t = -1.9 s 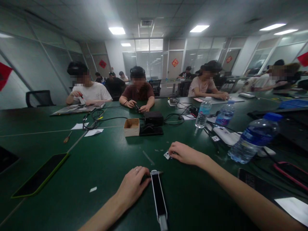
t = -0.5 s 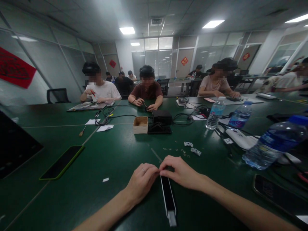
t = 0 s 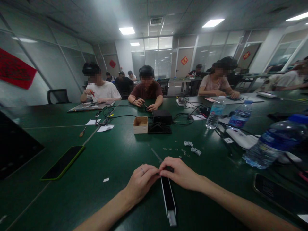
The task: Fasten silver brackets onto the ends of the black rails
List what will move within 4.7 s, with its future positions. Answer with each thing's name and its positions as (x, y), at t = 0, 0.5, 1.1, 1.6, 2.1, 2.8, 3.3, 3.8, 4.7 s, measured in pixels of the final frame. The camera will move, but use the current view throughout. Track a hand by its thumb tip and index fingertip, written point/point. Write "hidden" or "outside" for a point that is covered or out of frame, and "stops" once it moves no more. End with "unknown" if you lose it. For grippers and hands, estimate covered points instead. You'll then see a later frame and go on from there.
right hand: (159, 173)/(160, 174) (175, 171)/(176, 171) (172, 172)/(172, 173) (171, 172)/(171, 173) (170, 173)/(171, 173) (170, 173)/(170, 173) (170, 173)/(170, 173) (176, 160)/(176, 160) (181, 154)/(182, 153)

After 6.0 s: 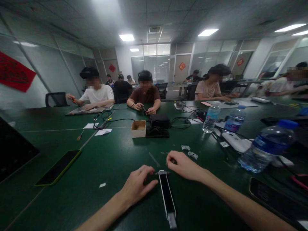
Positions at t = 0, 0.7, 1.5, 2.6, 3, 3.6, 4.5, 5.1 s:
right hand: (168, 163)/(168, 165) (157, 178)/(156, 181) (171, 173)/(171, 175) (175, 165)/(175, 167) (186, 151)/(185, 153) (180, 153)/(181, 154) (157, 175)/(156, 179) (164, 169)/(164, 172)

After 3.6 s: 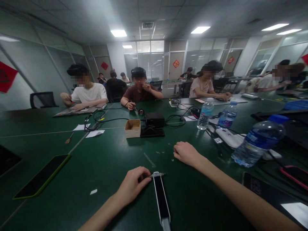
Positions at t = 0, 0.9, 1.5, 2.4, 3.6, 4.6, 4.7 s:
left hand: (150, 178)/(151, 178) (152, 184)/(152, 181) (146, 182)/(148, 181) (147, 180)/(148, 180) (150, 181)/(152, 179) stops
right hand: (175, 152)/(176, 154) (151, 178)/(151, 182) (159, 171)/(159, 174) (166, 175)/(165, 177) (165, 176)/(165, 178) (180, 156)/(179, 158) (179, 156)/(181, 158)

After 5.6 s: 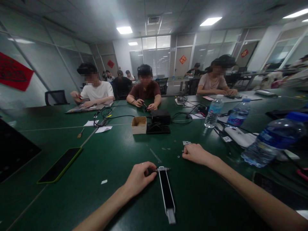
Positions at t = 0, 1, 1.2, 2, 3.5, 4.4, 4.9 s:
silver bracket: (186, 142) (186, 142) (186, 142) (186, 142) (181, 141) (151, 171) (151, 169)
left hand: (155, 174)/(157, 170) (157, 178)/(158, 176) (156, 179)/(158, 177) (153, 172)/(153, 174) (153, 165)/(153, 165) (150, 167)/(152, 168) (150, 166)/(152, 167)
right hand: (183, 155)/(186, 159) (160, 175)/(158, 175) (159, 178)/(158, 176) (170, 165)/(172, 171) (183, 144)/(180, 144) (170, 171)/(169, 172) (170, 170)/(170, 173)

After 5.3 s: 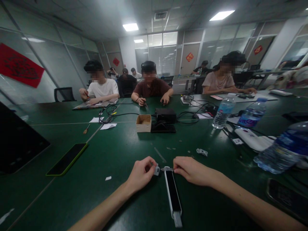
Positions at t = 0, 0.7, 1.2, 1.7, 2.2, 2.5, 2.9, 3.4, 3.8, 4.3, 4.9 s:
silver bracket: (202, 152) (202, 151) (202, 150) (181, 167) (177, 169) (178, 169) (178, 169) (178, 169) (178, 170) (178, 172) (178, 173)
left hand: (156, 166)/(158, 168) (158, 171)/(159, 170) (159, 171)/(160, 171) stops
right hand: (176, 169)/(177, 173) (186, 155)/(186, 155) (207, 153)/(207, 154) (181, 171)/(183, 173) (174, 177)/(175, 171) (196, 152)/(196, 153) (196, 158)/(191, 156) (182, 167)/(179, 169) (177, 166)/(176, 169) (177, 170)/(174, 168) (175, 172)/(174, 169)

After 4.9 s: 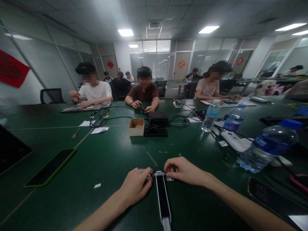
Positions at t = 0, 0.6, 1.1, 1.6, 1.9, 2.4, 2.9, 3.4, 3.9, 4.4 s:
left hand: (150, 177)/(153, 177) (150, 179)/(151, 175) (150, 171)/(150, 172) (151, 173)/(150, 175) (150, 175)/(152, 172) (152, 177)/(154, 174) (152, 177)/(153, 176) (151, 174)/(153, 175) (151, 174)/(152, 176) (150, 177)/(152, 177)
right hand: (166, 176)/(165, 173) (175, 147)/(173, 147) (154, 169)/(151, 173) (152, 172)/(149, 172) (165, 167)/(161, 166) (170, 174)/(168, 175) stops

